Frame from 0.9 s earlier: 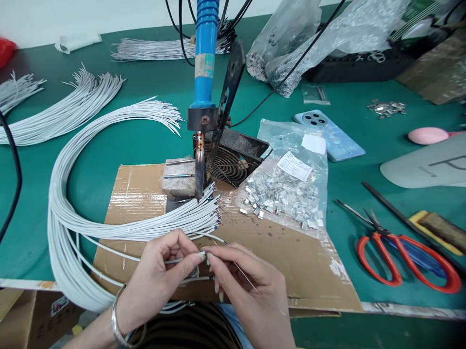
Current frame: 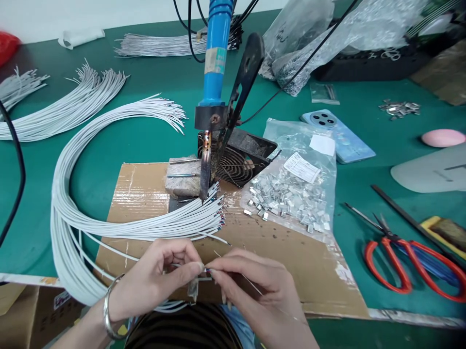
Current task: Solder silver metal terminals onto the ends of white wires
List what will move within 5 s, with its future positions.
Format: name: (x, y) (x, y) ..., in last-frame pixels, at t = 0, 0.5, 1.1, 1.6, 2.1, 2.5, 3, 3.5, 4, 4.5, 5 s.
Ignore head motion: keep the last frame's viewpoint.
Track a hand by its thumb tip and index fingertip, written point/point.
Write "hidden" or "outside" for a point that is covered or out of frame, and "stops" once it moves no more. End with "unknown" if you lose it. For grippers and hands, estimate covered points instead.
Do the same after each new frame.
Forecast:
thin solder wire: (256, 289) (260, 274) (254, 286) (256, 282) (258, 279) (261, 274) (260, 275) (267, 276) (253, 282) (255, 287) (260, 293)
silver metal terminal: (207, 270) (208, 275) (207, 255) (203, 250) (211, 248) (216, 247) (212, 247) (207, 248) stops
left hand: (209, 262)/(197, 277) (206, 271)/(194, 283) (197, 253)/(194, 269) (201, 244)/(196, 259) (198, 244)/(197, 256) (197, 242)/(196, 253) (198, 245)/(198, 255) (197, 244)/(196, 253) (193, 238)/(192, 248) (194, 238)/(194, 247) (196, 239)/(196, 249)
right hand: (210, 269)/(202, 274) (208, 273)/(205, 281) (208, 256)/(204, 260) (210, 259)/(200, 258) (216, 252)/(206, 252) (220, 243)/(216, 244) (215, 243)/(215, 249) (224, 242)/(222, 251) (210, 250)/(205, 247) (211, 251)/(206, 244) (216, 251)/(211, 245)

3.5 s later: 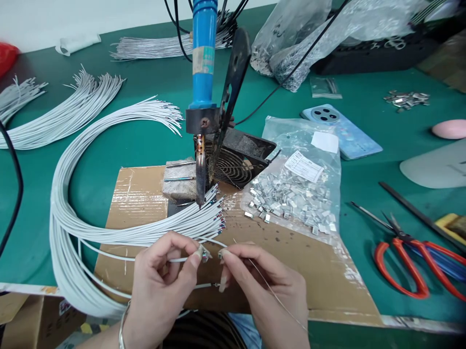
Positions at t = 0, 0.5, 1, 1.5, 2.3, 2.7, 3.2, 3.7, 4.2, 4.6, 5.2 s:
white wire: (118, 258) (116, 256) (117, 255) (117, 255) (122, 255) (122, 255) (120, 255) (122, 245) (123, 240) (123, 240) (121, 234)
thin solder wire: (268, 286) (253, 293) (256, 298) (261, 304) (264, 289) (264, 288) (235, 252) (217, 239) (217, 228) (235, 242) (239, 242)
silver metal terminal: (206, 255) (205, 261) (205, 260) (205, 258) (209, 259) (210, 258) (205, 243) (205, 219) (204, 212) (204, 211) (204, 207)
left hand: (195, 250)/(195, 260) (191, 245)/(190, 255) (192, 244)/(192, 254) (194, 246)/(195, 257) (199, 256)/(201, 264) (198, 256)/(202, 264) (193, 245)/(197, 248) (195, 221)/(195, 230) (193, 218)/(194, 224) (193, 213)/(194, 220) (194, 209)/(195, 216)
right hand: (223, 249)/(221, 258) (208, 258)/(203, 255) (209, 259)/(203, 251) (215, 259)/(209, 252) (214, 252)/(211, 255) (216, 252)/(212, 256) (243, 249)/(239, 259) (219, 238)/(221, 253) (218, 227)/(223, 242) (218, 223)/(223, 237) (219, 219)/(223, 234)

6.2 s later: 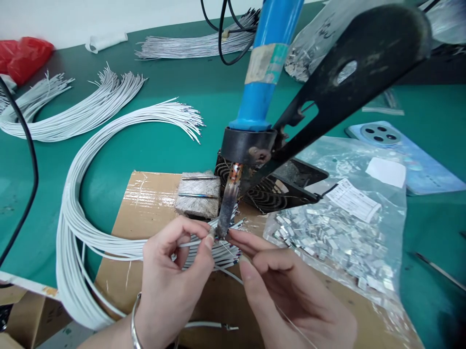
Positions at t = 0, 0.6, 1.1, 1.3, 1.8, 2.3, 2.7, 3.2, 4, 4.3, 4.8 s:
thin solder wire: (272, 303) (272, 305) (271, 307) (270, 307) (270, 303) (275, 314) (271, 306) (270, 306) stops

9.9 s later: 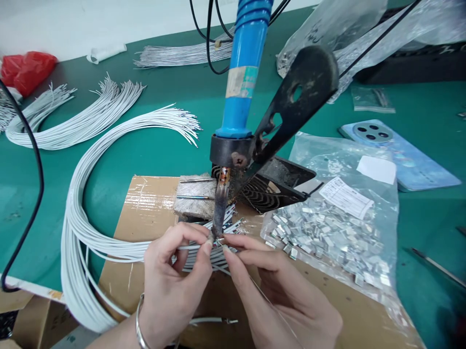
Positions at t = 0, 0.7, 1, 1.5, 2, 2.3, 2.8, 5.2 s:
white wire: (125, 261) (124, 261) (124, 262) (124, 262) (124, 262) (124, 264) (121, 280) hidden
white wire: (106, 298) (106, 298) (106, 298) (106, 298) (106, 298) (106, 298) (106, 298) (87, 316)
thin solder wire: (259, 290) (260, 291) (261, 293) (260, 293) (260, 293) (263, 295) (269, 276) hidden
silver metal terminal: (220, 241) (218, 241) (219, 240) (218, 241) (218, 240) (218, 241) (221, 274) hidden
left hand: (206, 240)/(211, 252) (205, 240)/(209, 250) (206, 240)/(210, 250) (206, 241)/(209, 252) (206, 241)/(209, 251) (206, 242)/(209, 252) (203, 272)/(206, 282) (147, 331)/(146, 316)
right hand: (227, 252)/(232, 265) (228, 255)/(230, 267) (228, 254)/(230, 267) (228, 253)/(230, 267) (227, 252)/(229, 265) (231, 253)/(233, 266) (299, 281)/(251, 280) (297, 283)/(300, 283)

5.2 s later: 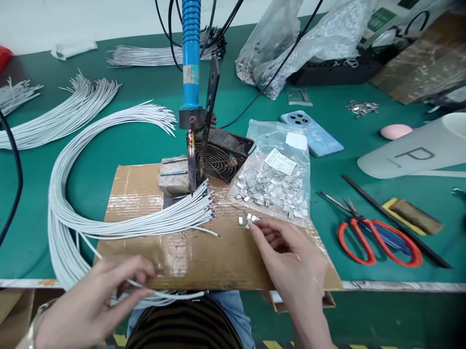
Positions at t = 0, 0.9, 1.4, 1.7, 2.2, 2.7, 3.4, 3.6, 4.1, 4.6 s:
white wire: (98, 254) (116, 245) (117, 245) (118, 245) (122, 243) (120, 241) (121, 243) stops
thin solder wire: hidden (243, 264) (240, 264) (243, 264) (256, 261) (239, 262) (241, 267) (241, 267) (239, 263) (242, 270)
silver metal terminal: (248, 225) (206, 244) (198, 246) (202, 246) (217, 254) (200, 240) (198, 249) (197, 249) (202, 253) (202, 256)
left hand: (146, 269)/(144, 265) (198, 243)/(192, 257) (198, 245)/(193, 260) (199, 248)/(193, 255) (199, 259)/(204, 266) (191, 236)/(191, 252) (194, 245)/(192, 266) (194, 245)/(191, 265) (198, 250)/(191, 266) (198, 253)/(188, 271)
right hand: (253, 222)/(256, 224) (209, 247)/(203, 246) (201, 250)/(195, 247) (205, 248)/(199, 248) (219, 244)/(214, 243) (204, 243)/(198, 240) (201, 253)/(193, 249) (202, 252)/(195, 247) (202, 250)/(196, 256) (201, 259)/(196, 263)

